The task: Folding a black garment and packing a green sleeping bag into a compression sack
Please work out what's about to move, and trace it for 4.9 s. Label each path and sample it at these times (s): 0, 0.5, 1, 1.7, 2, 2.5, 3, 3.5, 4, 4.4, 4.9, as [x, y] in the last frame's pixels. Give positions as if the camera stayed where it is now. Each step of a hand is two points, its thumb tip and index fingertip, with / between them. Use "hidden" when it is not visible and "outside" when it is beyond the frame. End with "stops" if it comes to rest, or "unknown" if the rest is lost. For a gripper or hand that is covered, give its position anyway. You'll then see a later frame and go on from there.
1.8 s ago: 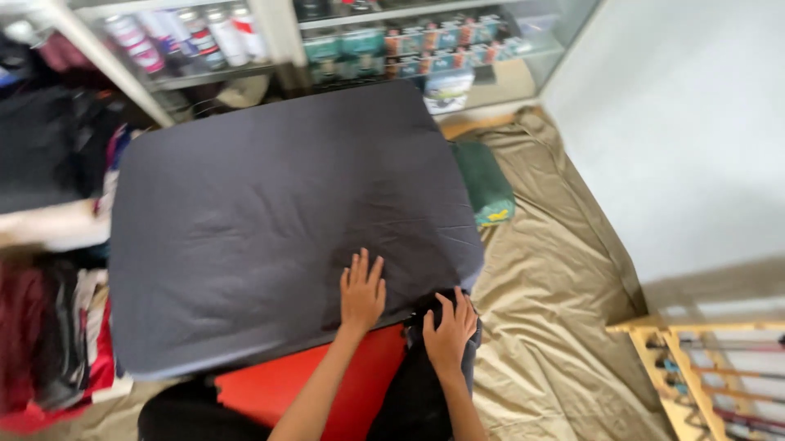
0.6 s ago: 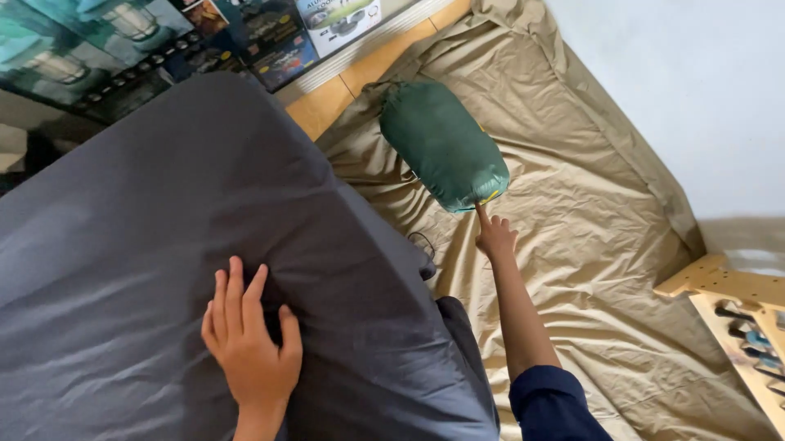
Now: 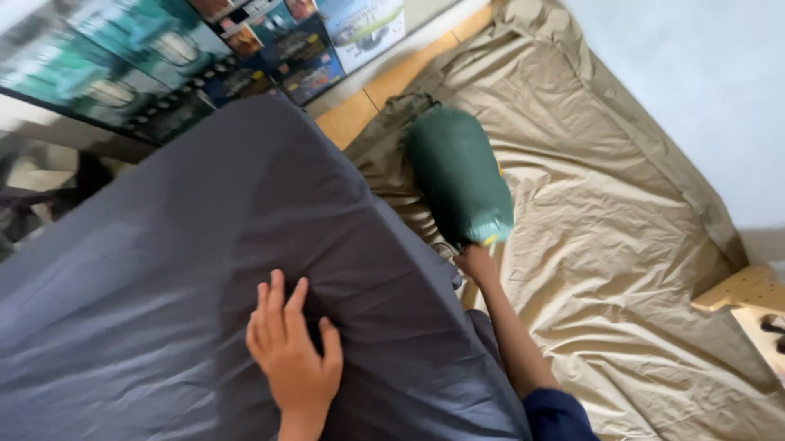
green compression sack: [457, 176] [509, 276] [587, 427] outside outside outside outside outside outside outside outside
left hand: [323, 321]/[301, 283] [317, 321]/[299, 286] outside outside outside outside outside unknown

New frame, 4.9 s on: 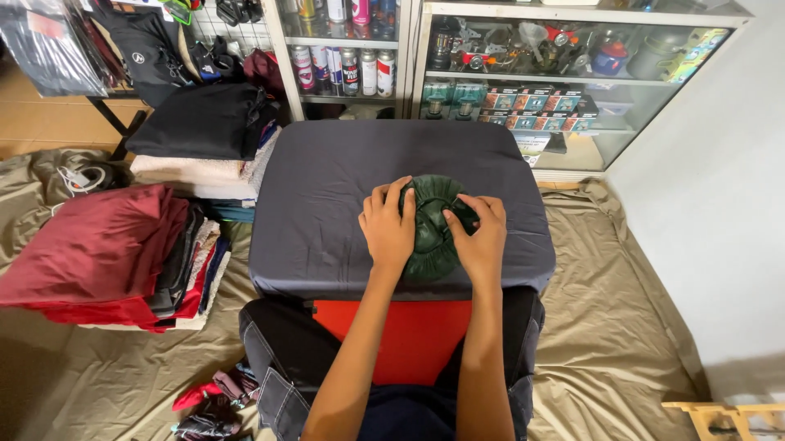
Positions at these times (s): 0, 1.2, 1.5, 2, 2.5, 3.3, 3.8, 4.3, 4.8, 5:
green compression sack: [430, 233] [407, 244] [408, 247] [405, 240] [391, 239] [392, 235] [385, 236] [403, 240] [384, 231] [387, 233]
green sleeping bag: [430, 223] hidden hidden hidden hidden hidden hidden [410, 231] hidden hidden
left hand: [410, 189]/[408, 181] [440, 225]/[442, 209] [439, 216]/[436, 215] [417, 208]/[431, 202] [432, 211]/[432, 220] [429, 209]/[414, 205] [418, 202]/[411, 224] [391, 189]/[397, 216] [398, 184]/[404, 194] [426, 206]/[427, 195]
right hand: [447, 211]/[459, 197] [448, 218]/[452, 203] [443, 218]/[448, 202] [462, 218]/[462, 205] [448, 221]/[447, 207] [466, 220]/[471, 204] [458, 228]/[462, 211] [465, 223]/[467, 208] [481, 228]/[486, 210] [465, 230]/[471, 209]

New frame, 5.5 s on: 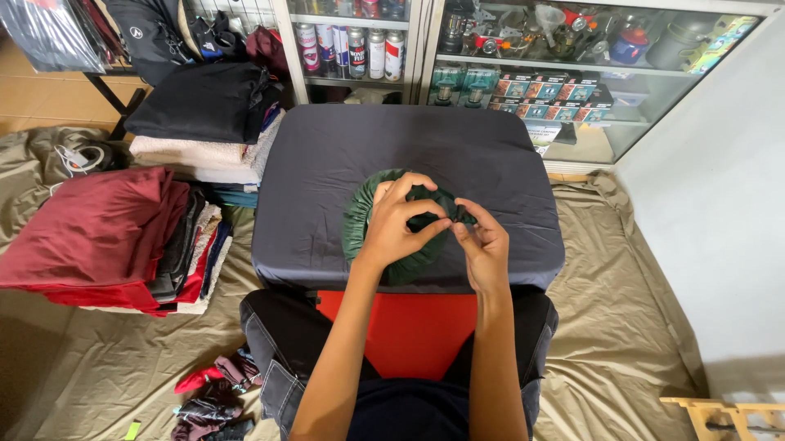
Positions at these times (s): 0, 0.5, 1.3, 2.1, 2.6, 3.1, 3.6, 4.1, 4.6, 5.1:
green compression sack: [397, 228] [396, 229] [394, 226] [400, 229] [406, 224] [429, 190] [426, 193] [412, 192] [408, 190] [413, 193]
green sleeping bag: hidden hidden hidden hidden [408, 212] [430, 160] [429, 166] [418, 155] [412, 141] [414, 141]
left hand: [448, 221]/[442, 220] [436, 209]/[427, 221] [446, 213]/[457, 198] [448, 213]/[440, 221] [385, 171]/[411, 166] [405, 202]/[416, 195] [419, 213]/[414, 201] [393, 195]/[383, 191] [368, 161]/[356, 163] [395, 183]/[383, 190]
right hand: [455, 223]/[460, 201] [470, 222]/[472, 203] [458, 220]/[457, 201] [476, 215]/[473, 200] [468, 218]/[466, 213] [446, 194]/[447, 185] [435, 209]/[439, 207] [453, 182]/[460, 182] [457, 171]/[468, 172] [437, 173]/[452, 174]

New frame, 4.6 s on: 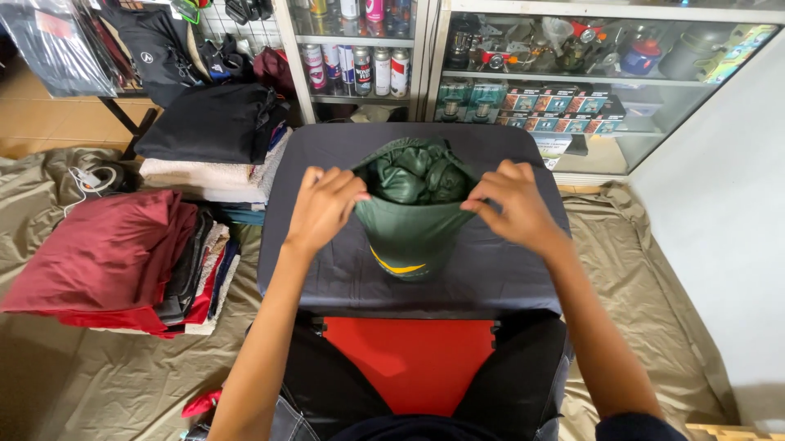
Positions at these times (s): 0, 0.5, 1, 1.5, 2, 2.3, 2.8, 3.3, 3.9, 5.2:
green compression sack: [412, 225] [418, 230] [418, 228] [422, 225] [432, 221] [427, 230] [429, 238] [443, 236] [464, 249] [506, 262]
green sleeping bag: [416, 175] [418, 176] [415, 178] [426, 178] [428, 169] [420, 182] [429, 194] [454, 196] [489, 218] hidden
left hand: [370, 196]/[358, 197] [398, 220]/[387, 227] [370, 225]/[365, 233] [388, 223]/[382, 228] [387, 205]/[376, 211] [400, 218]/[389, 225] [381, 222]/[370, 229] [420, 221]/[412, 229] [450, 222]/[450, 227] [428, 217]/[428, 223]
right hand: [463, 206]/[475, 206] [442, 209]/[458, 209] [522, 174]/[522, 154] [417, 236]/[412, 226] [494, 190]/[481, 195] [457, 223]/[443, 201] [480, 235]/[486, 243] [445, 249]/[458, 253] [472, 246]/[475, 213] [600, 267]/[589, 263]

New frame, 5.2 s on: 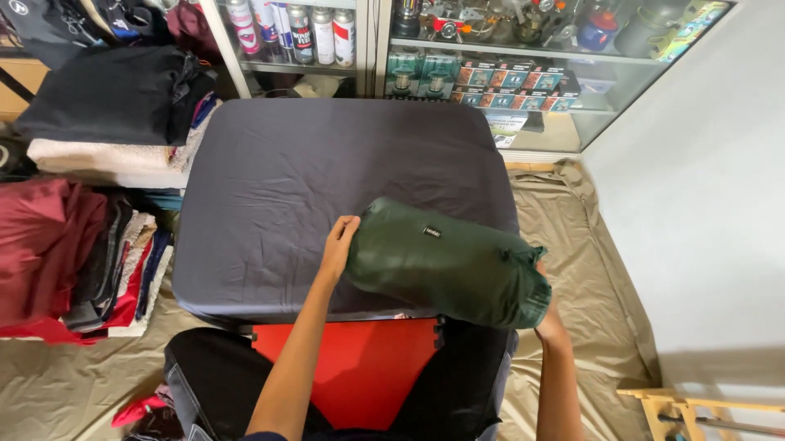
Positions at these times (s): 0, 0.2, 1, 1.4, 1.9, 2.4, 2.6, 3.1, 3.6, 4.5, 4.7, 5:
green compression sack: [444, 262] [427, 259] [300, 251] [291, 247] [334, 254] [332, 260] [325, 266] [336, 292] [317, 257] [301, 253] [295, 253] [306, 251]
green sleeping bag: hidden hidden [396, 263] [381, 262] [403, 261] [402, 264] [410, 239] [413, 239] [416, 239] [398, 247] stops
left hand: [359, 215]/[363, 220] [344, 215]/[345, 221] [191, 200]/[186, 204] [171, 194]/[165, 199] [259, 289]/[252, 256] [252, 297]/[252, 287] [210, 291]/[229, 288] [250, 316]/[248, 286] [225, 248]/[229, 240] [214, 246]/[219, 255] [216, 251]/[221, 260] [244, 252]/[245, 262]
right hand: [537, 268]/[529, 260] [520, 255]/[506, 254] [383, 280]/[394, 258] [389, 287]/[402, 267] [419, 291]/[434, 265] [390, 223]/[406, 221] [396, 242]/[406, 238] [384, 217]/[402, 229] [399, 207]/[417, 207] [419, 227]/[416, 236] [421, 228]/[413, 239] [421, 218]/[420, 230]

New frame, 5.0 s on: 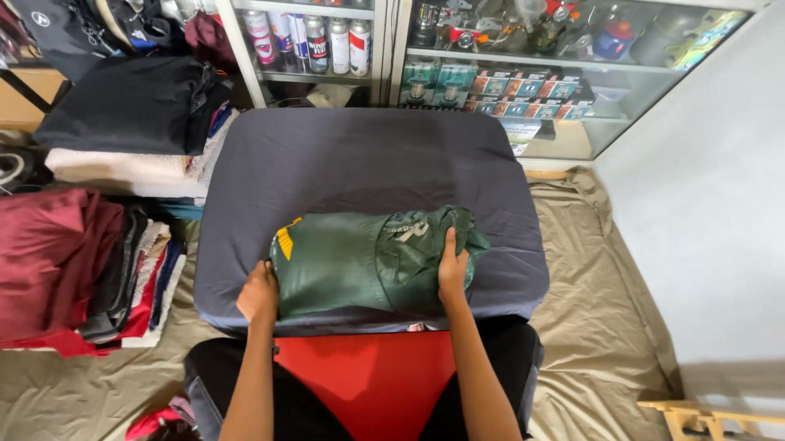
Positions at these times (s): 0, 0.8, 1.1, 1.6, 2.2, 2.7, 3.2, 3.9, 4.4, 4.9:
green compression sack: [331, 262] [338, 251] [337, 262] [340, 264] [348, 272] [325, 273] [324, 291] [325, 264] [328, 265] [316, 268]
green sleeping bag: [427, 255] [442, 244] [441, 252] [440, 258] [444, 268] [423, 266] [430, 284] [425, 255] stops
left hand: [270, 263]/[270, 274] [294, 257]/[282, 239] [299, 283]/[287, 271] [289, 287]/[284, 274] [321, 235]/[312, 226] [267, 243]/[272, 247] [264, 274]/[277, 279] [306, 244]/[293, 239] [327, 230]/[325, 223] [300, 240]/[309, 237]
right hand: [453, 230]/[449, 242] [459, 243]/[470, 244] [469, 253]/[479, 263] [411, 228]/[436, 213] [425, 245]/[435, 242] [427, 244]/[445, 254] [446, 282]/[465, 279] [420, 231]/[448, 243] [426, 231]/[436, 248] [437, 239]/[447, 253]

